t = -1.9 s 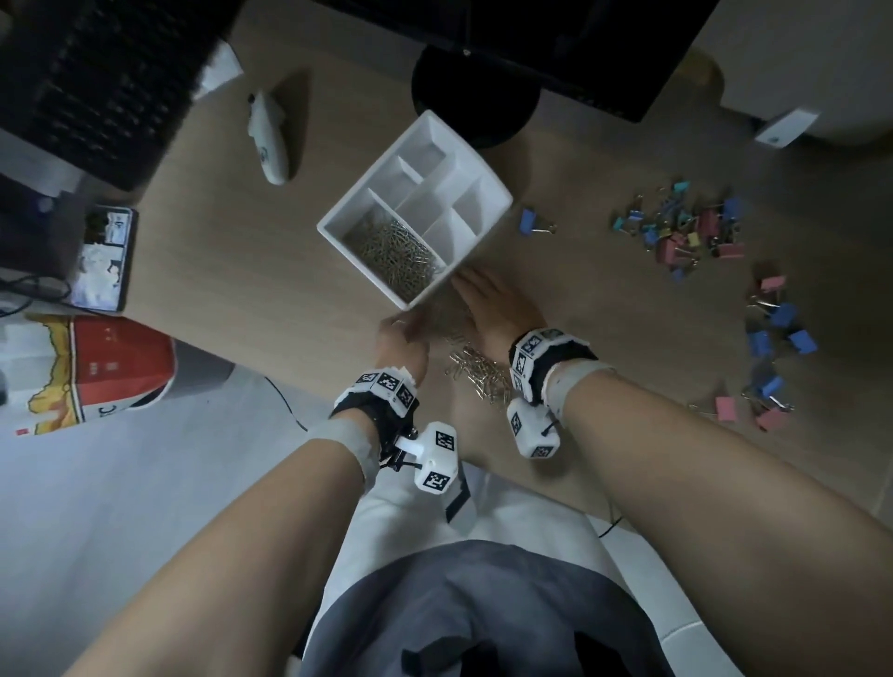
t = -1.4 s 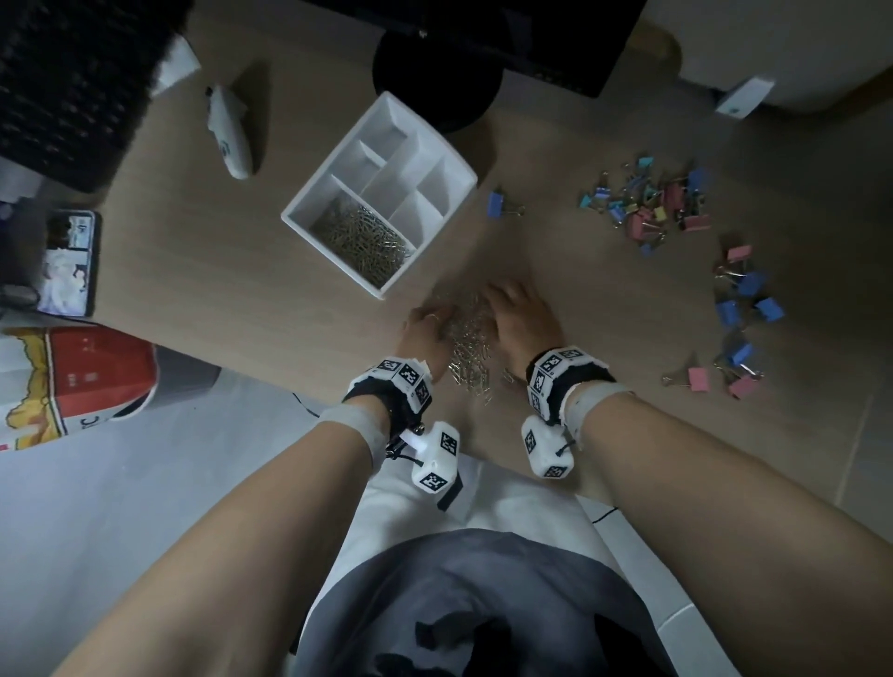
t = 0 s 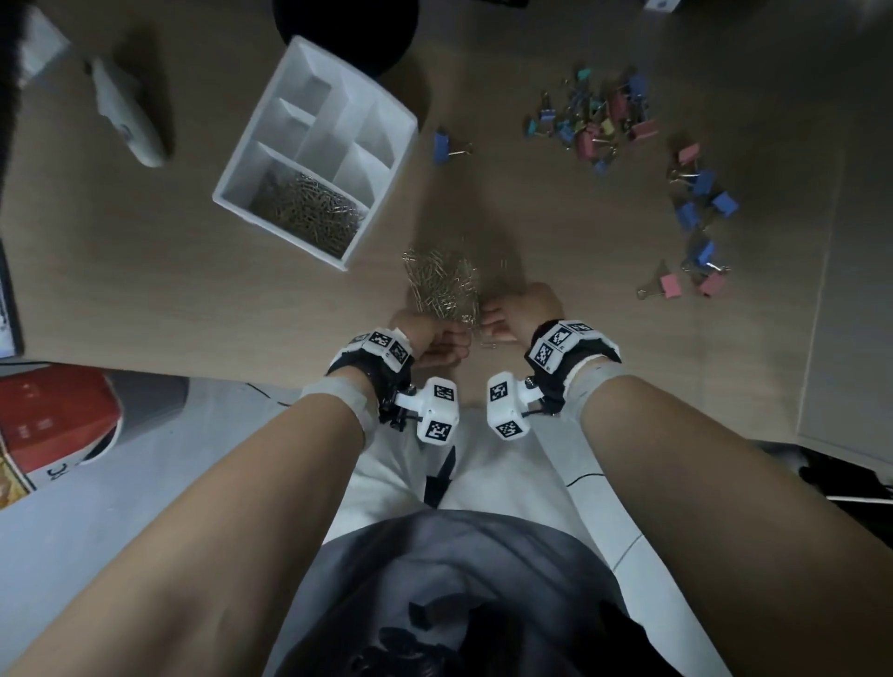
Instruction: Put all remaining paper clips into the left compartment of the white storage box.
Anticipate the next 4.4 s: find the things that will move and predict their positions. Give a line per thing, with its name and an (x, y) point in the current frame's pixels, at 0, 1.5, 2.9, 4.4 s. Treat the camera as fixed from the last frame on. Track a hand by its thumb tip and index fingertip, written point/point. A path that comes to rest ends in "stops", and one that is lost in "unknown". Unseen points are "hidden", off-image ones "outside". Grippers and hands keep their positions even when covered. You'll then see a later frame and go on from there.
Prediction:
bunch of silver paper clips: (444, 286) (444, 282) (414, 276) (422, 261)
left hand: (452, 331)/(464, 336) (400, 303)/(405, 299) (293, 226)/(294, 247) (298, 226)/(304, 257)
right hand: (502, 312)/(488, 322) (497, 286)/(506, 290) (424, 271)/(435, 267) (432, 277)/(467, 285)

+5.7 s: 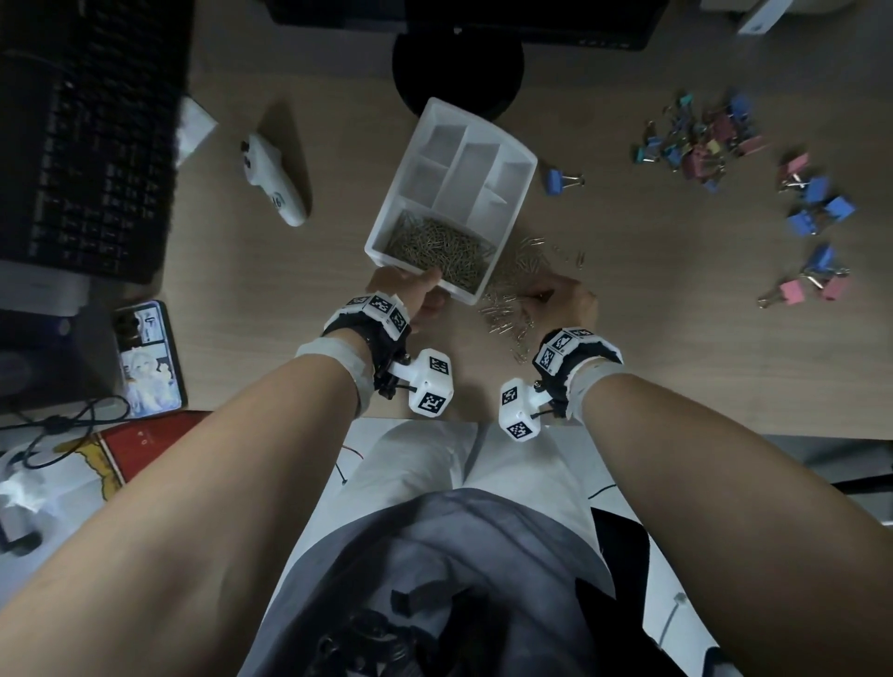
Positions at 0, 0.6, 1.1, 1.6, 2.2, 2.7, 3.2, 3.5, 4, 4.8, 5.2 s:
white compartment storage box: (452, 200) (450, 197) (452, 202) (433, 205) stops
bunch of silver paper clips: (519, 290) (456, 258) (505, 306) (491, 293) (488, 302) (500, 305) (458, 258) (506, 321) (506, 321) (506, 321) (489, 310)
left hand: (442, 267)/(440, 294) (439, 268)/(438, 285) (445, 268)/(444, 290) (411, 271)/(409, 288) (417, 272)/(414, 293) (425, 273)/(416, 291) (419, 271)/(416, 295) (421, 274)/(417, 292) (420, 279)/(423, 296) (423, 275)/(418, 298) (421, 276)/(414, 294)
right hand: (533, 302)/(523, 291) (443, 240)/(451, 235) (488, 306)/(531, 251) (472, 326)/(492, 249) (487, 313)/(482, 299) (494, 308)/(496, 300) (447, 249)/(447, 241) (530, 302)/(560, 267) (554, 308)/(578, 310) (550, 311)/(592, 297) (471, 345)/(514, 281)

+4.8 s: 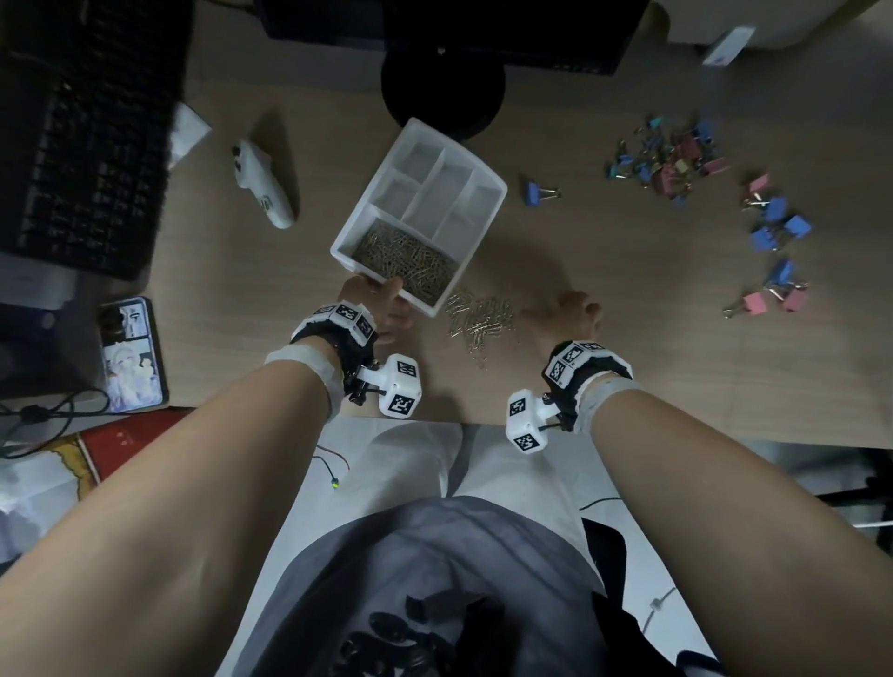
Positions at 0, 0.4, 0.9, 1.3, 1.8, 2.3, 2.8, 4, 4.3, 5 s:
white compartment storage box: (420, 215) (420, 215) (420, 214) (420, 214) (420, 213) (418, 215) (372, 212) (384, 219) (384, 218) (372, 206)
bunch of silver paper clips: (479, 318) (466, 312) (465, 315) (460, 312) (466, 312) (457, 315) (449, 316) (468, 325) (401, 268) (433, 329)
left hand: (404, 277)/(400, 300) (402, 278)/(395, 296) (400, 278)/(401, 297) (405, 278)/(400, 297) (397, 280)/(402, 292) (399, 278)/(401, 292) (362, 280)/(371, 296) (376, 286)/(391, 311) (376, 286)/(384, 309) (364, 270)/(371, 313)
right hand: (526, 316)/(567, 304) (450, 347)/(493, 287) (473, 354)/(480, 297) (472, 323)/(470, 314) (479, 296)/(484, 297) (467, 246)/(464, 246) (456, 291)/(453, 254) (474, 306)/(469, 305) (396, 277)/(404, 262) (443, 326)/(428, 297)

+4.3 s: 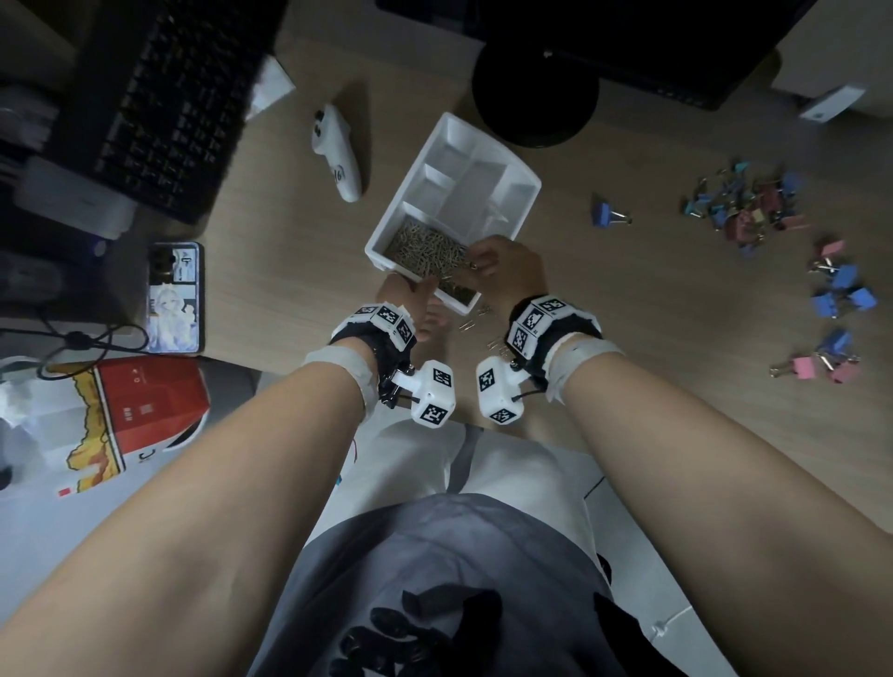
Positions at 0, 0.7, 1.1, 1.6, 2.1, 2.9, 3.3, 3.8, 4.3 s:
bunch of silver paper clips: (469, 265) (481, 331) (516, 344) (533, 346) (543, 338) (523, 329) (517, 319) (507, 313) (506, 318)
left hand: (435, 277)/(435, 301) (426, 260)/(423, 303) (490, 329)/(486, 349) (494, 372)/(499, 365) (510, 368)/(521, 358) (424, 264)/(422, 290) (436, 262)/(428, 301) (417, 252)/(415, 286) (418, 251)/(422, 288)
right hand: (458, 273)/(468, 259) (490, 330)/(478, 298) (542, 339)/(528, 327) (561, 341)/(556, 326) (572, 354)/(565, 350) (502, 332)/(544, 318) (525, 337)/(527, 326) (501, 299)/(499, 295) (529, 291)/(528, 286)

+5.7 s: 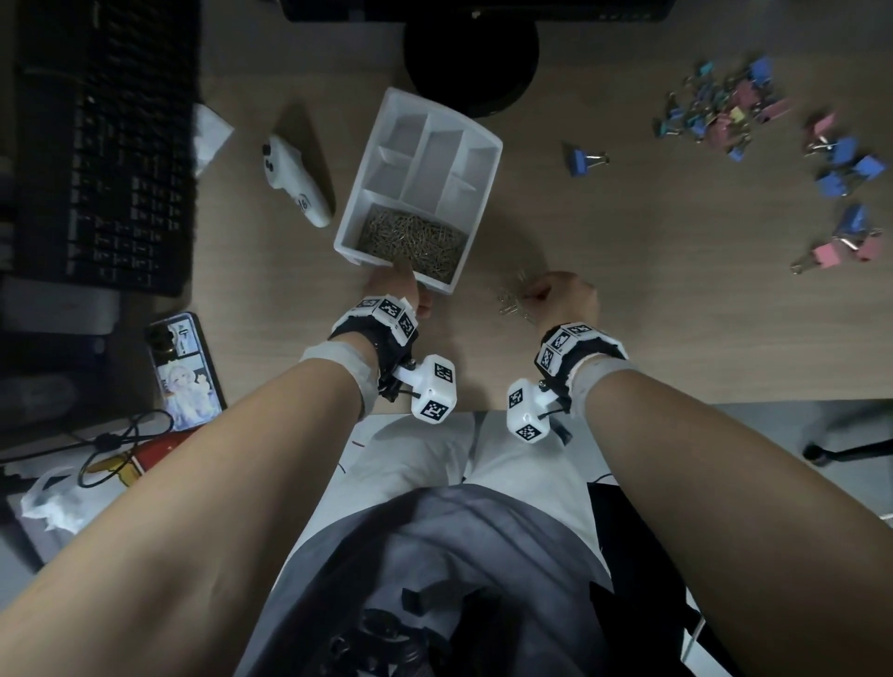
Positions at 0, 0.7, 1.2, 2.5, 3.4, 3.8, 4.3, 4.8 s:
white compartment storage box: (420, 190) (419, 189) (418, 188) (412, 189) (398, 198) (406, 210) stops
bunch of silver paper clips: (515, 297) (507, 289) (497, 277) (420, 235) (494, 306) (497, 309) (492, 310) (498, 302)
left hand: (400, 259)/(424, 292) (400, 255)/(424, 291) (402, 256)/(427, 296) (393, 250)/(393, 277) (384, 270)/(395, 281) (372, 271)/(400, 282) (378, 272)/(404, 286) (379, 271)/(406, 292)
right hand: (529, 301)/(524, 298) (527, 290)/(527, 314) (471, 300)/(519, 260) (421, 238)/(423, 228) (494, 304)/(487, 298) (486, 330)/(520, 285) (487, 318)/(488, 314) (504, 304)/(501, 300)

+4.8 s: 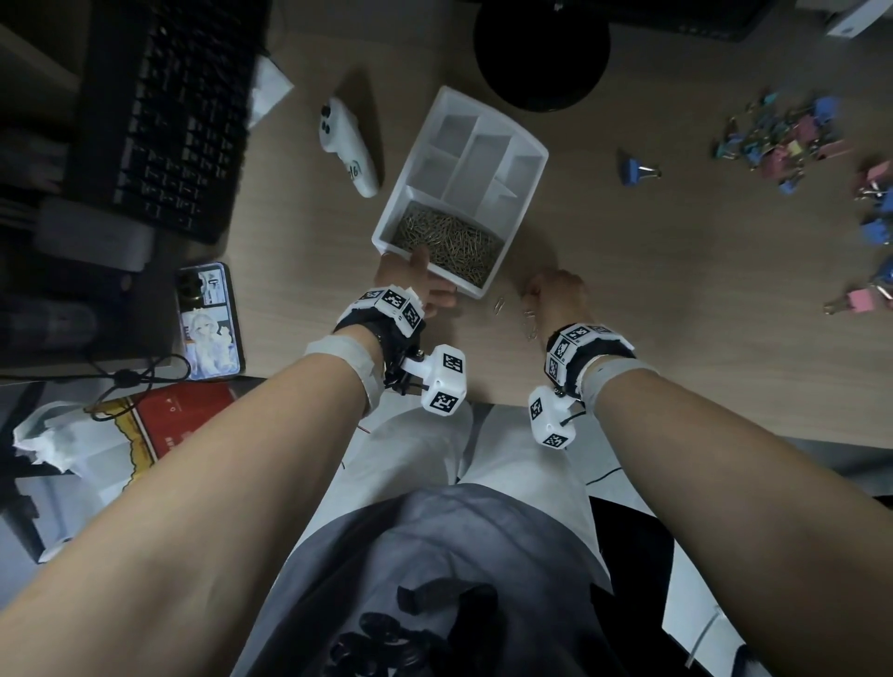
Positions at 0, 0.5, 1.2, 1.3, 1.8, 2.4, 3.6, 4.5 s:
bunch of silver paper clips: (530, 299) (484, 253) (529, 309) (527, 310) (528, 303) (458, 240) stops
left hand: (421, 249)/(444, 274) (421, 247)/(435, 277) (421, 246)/(433, 269) (422, 245)/(432, 271) (418, 246)/(429, 268) (421, 244)/(434, 272) (425, 231)/(435, 259) (421, 233)/(429, 257)
right hand: (535, 301)/(531, 298) (478, 261)/(482, 248) (523, 326)/(526, 312) (522, 322)/(522, 316) (524, 313)/(522, 314) (505, 264)/(513, 263) (510, 270)/(534, 278) (530, 291)/(540, 298)

